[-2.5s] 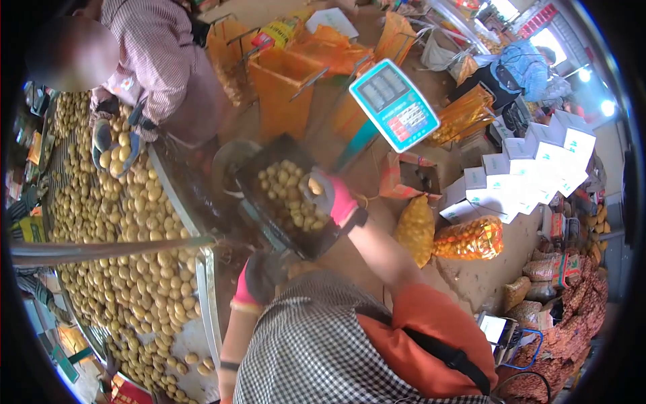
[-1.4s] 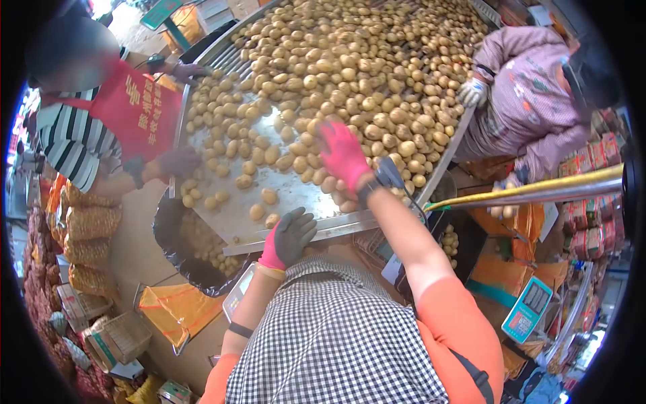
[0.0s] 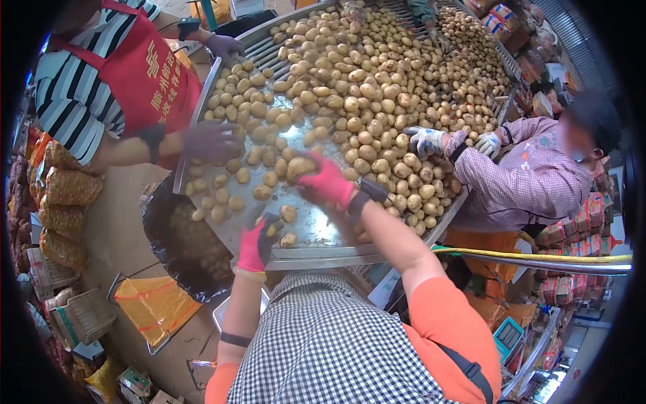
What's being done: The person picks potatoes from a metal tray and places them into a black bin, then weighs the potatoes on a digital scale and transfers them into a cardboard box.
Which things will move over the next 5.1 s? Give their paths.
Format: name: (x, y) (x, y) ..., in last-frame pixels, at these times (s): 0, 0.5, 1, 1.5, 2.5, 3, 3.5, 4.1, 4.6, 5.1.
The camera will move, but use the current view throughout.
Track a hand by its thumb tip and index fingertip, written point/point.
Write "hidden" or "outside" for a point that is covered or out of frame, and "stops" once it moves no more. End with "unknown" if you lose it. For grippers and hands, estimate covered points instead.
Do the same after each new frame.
handful of potatoes: (271, 228) (271, 236) (281, 233) (306, 220) (256, 244) (365, 267) (449, 311) (429, 316) (429, 306) hidden
handful of potatoes: hidden hidden (341, 101) (329, 144) (278, 205) (399, 270) (453, 328) (469, 329) (532, 347) hidden
left hand: (271, 220)/(269, 210) (269, 220)/(276, 220) (283, 217)/(288, 211) (309, 211)/(311, 193) (265, 244)/(254, 223) (373, 278)/(376, 254) (441, 320)/(457, 310) (438, 314)/(437, 315) (436, 294)/(435, 308) (320, 242)/(326, 237)
right hand: (301, 176)/(296, 159) (317, 123)/(323, 103) (332, 115)/(344, 99) (333, 155)/(326, 151) (277, 215)/(272, 200) (402, 267)/(388, 260) (457, 327)/(452, 321) (476, 332)/(472, 324) (532, 349)/(533, 356) (435, 296)/(448, 277)

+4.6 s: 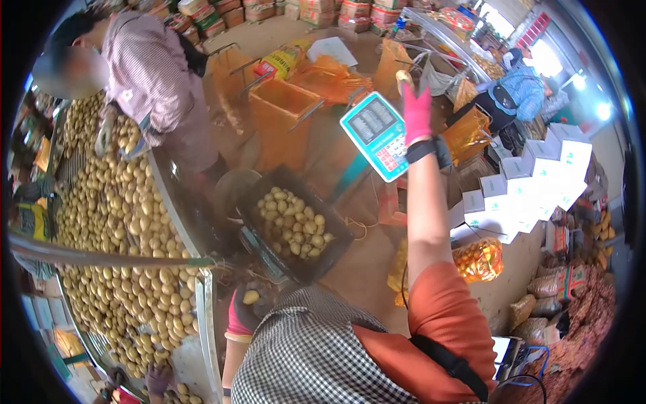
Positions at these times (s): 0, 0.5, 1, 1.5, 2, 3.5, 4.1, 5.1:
handful of potatoes: hidden hidden hidden hidden hidden outside outside (201, 389)
left hand: (239, 284)/(257, 287) (190, 374)/(188, 367) (203, 396)/(193, 400) (203, 395)/(193, 399) (200, 390)/(191, 394) (222, 401)/(215, 399) (215, 397)/(207, 396) (204, 386)/(191, 384)
right hand: (404, 81)/(422, 76) (213, 320)/(192, 306) (156, 296)/(148, 264) (152, 330)/(142, 307) (151, 364)/(141, 360) (150, 367)/(142, 359) (166, 381)/(163, 379) (146, 350)/(133, 341)

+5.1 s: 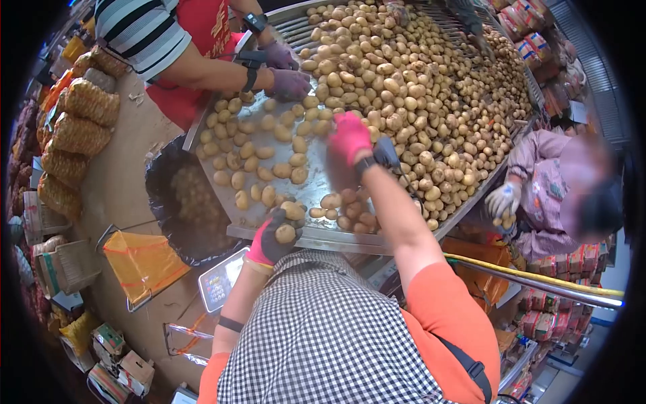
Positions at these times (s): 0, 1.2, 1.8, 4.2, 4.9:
handful of potatoes: (289, 222) (258, 244) (280, 225) (412, 309) (408, 290)
handful of potatoes: hidden (259, 151) (328, 217) (420, 311) (413, 314)
left hand: (298, 232)/(294, 208) (269, 249)/(257, 230) (303, 234)/(296, 215) (421, 309)/(421, 301) (408, 290)/(413, 287)
right hand: (326, 137)/(335, 117) (261, 166)/(266, 153) (319, 232)/(320, 204) (410, 315)/(430, 303) (417, 313)/(418, 301)

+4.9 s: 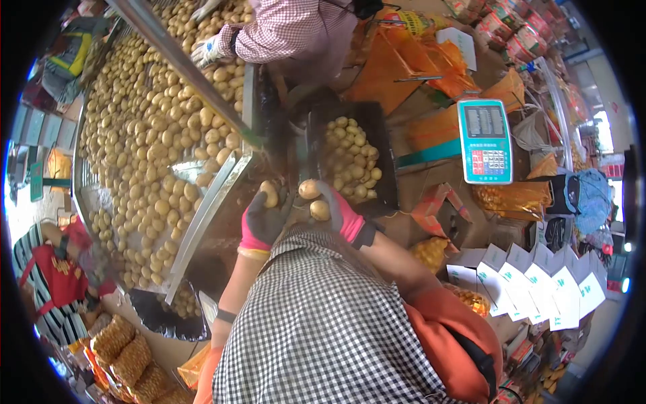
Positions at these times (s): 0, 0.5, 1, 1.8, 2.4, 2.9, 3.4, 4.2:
handful of potatoes: (268, 194) (298, 208) (290, 195) (220, 235) (175, 260) (165, 257) (156, 261) (180, 239)
handful of potatoes: (314, 199) (333, 189) (340, 172) hidden hidden hidden hidden hidden
handful of potatoes: hidden hidden hidden hidden (159, 137) (145, 118) (132, 198) (237, 190)
left hand: (265, 196)/(274, 184) (306, 208)/(305, 188) (282, 191)/(293, 179) (215, 231)/(220, 214) (185, 263)/(178, 253) (180, 257)/(170, 249) (166, 260)/(163, 259) (164, 240)/(173, 223)
right hand: (309, 196)/(304, 184) (344, 171)/(327, 179) (330, 173)/(327, 165) (223, 201)/(217, 186) (145, 140)/(152, 133) (144, 126)/(142, 123) (129, 207)/(126, 192) (235, 171)/(226, 181)

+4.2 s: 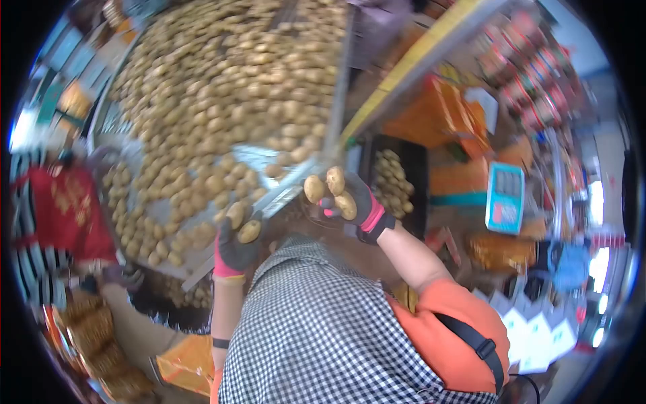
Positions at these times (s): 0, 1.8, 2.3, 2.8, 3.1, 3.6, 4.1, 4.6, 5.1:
handful of potatoes: (242, 223) (361, 217) (330, 207) (296, 218) (274, 225) (235, 253) (227, 251) (208, 247) (215, 255)
handful of potatoes: (331, 191) (369, 194) (374, 190) (341, 196) hidden hidden hidden hidden hidden
left hand: (222, 220)/(236, 204) (356, 193)/(370, 198) (339, 209)/(336, 195) (306, 203)/(317, 191) (288, 221)/(283, 206) (237, 250)/(240, 240) (217, 246)/(228, 236) (223, 243)/(214, 230) (204, 248)/(212, 231)
right hand: (337, 173)/(321, 179) (371, 196)/(367, 177) (378, 191)/(368, 180) (326, 210)/(330, 189) (277, 210)/(271, 182) (222, 153)/(221, 146) (216, 186)/(211, 176) (322, 184)/(316, 170) (202, 185)/(189, 167)

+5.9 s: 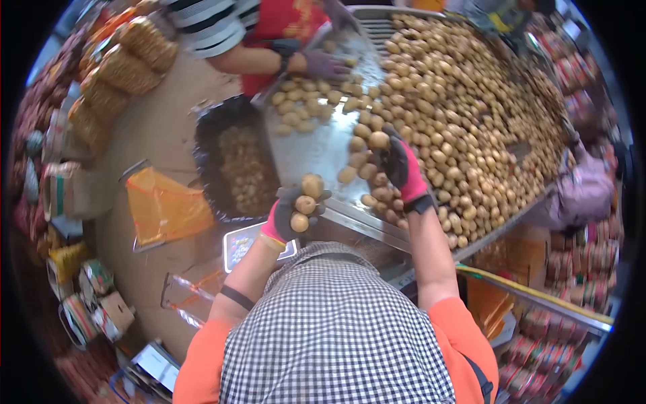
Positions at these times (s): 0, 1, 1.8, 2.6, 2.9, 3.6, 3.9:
handful of potatoes: (305, 205) (326, 233) (375, 236) (395, 249) (402, 256) (406, 270) (412, 279)
round yellow potato: (378, 141) (373, 197) (442, 235) (454, 258) (443, 289) (432, 307) (436, 317)
left hand: (312, 203)/(319, 187) (329, 205)/(347, 218) (381, 249)/(383, 234) (400, 261)/(404, 245) (407, 266)/(410, 253) (413, 263)/(415, 264) (420, 273)/(420, 274)
right hand: (388, 137)/(379, 128) (381, 194)/(366, 186) (429, 232)/(452, 219) (457, 262)/(457, 246) (453, 291)/(449, 278) (443, 313)/(439, 302) (443, 323)/(441, 311)

